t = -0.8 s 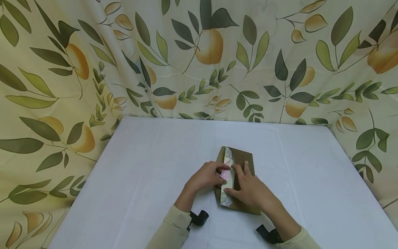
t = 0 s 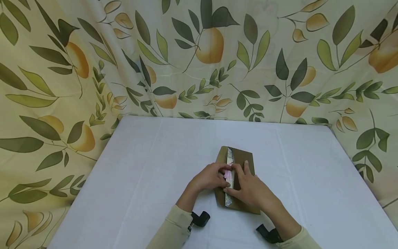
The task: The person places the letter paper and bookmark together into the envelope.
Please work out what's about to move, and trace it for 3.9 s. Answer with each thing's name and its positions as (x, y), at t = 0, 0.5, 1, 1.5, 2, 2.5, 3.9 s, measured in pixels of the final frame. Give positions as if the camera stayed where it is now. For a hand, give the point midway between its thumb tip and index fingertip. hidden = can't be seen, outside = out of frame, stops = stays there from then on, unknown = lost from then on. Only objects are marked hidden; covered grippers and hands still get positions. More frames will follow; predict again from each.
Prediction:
left hand: (237, 178) (236, 176) (238, 178) (235, 178) (223, 169) (223, 172) (242, 183)
right hand: (235, 176) (235, 177) (235, 177) (234, 177) (232, 180) (237, 178) (247, 184)

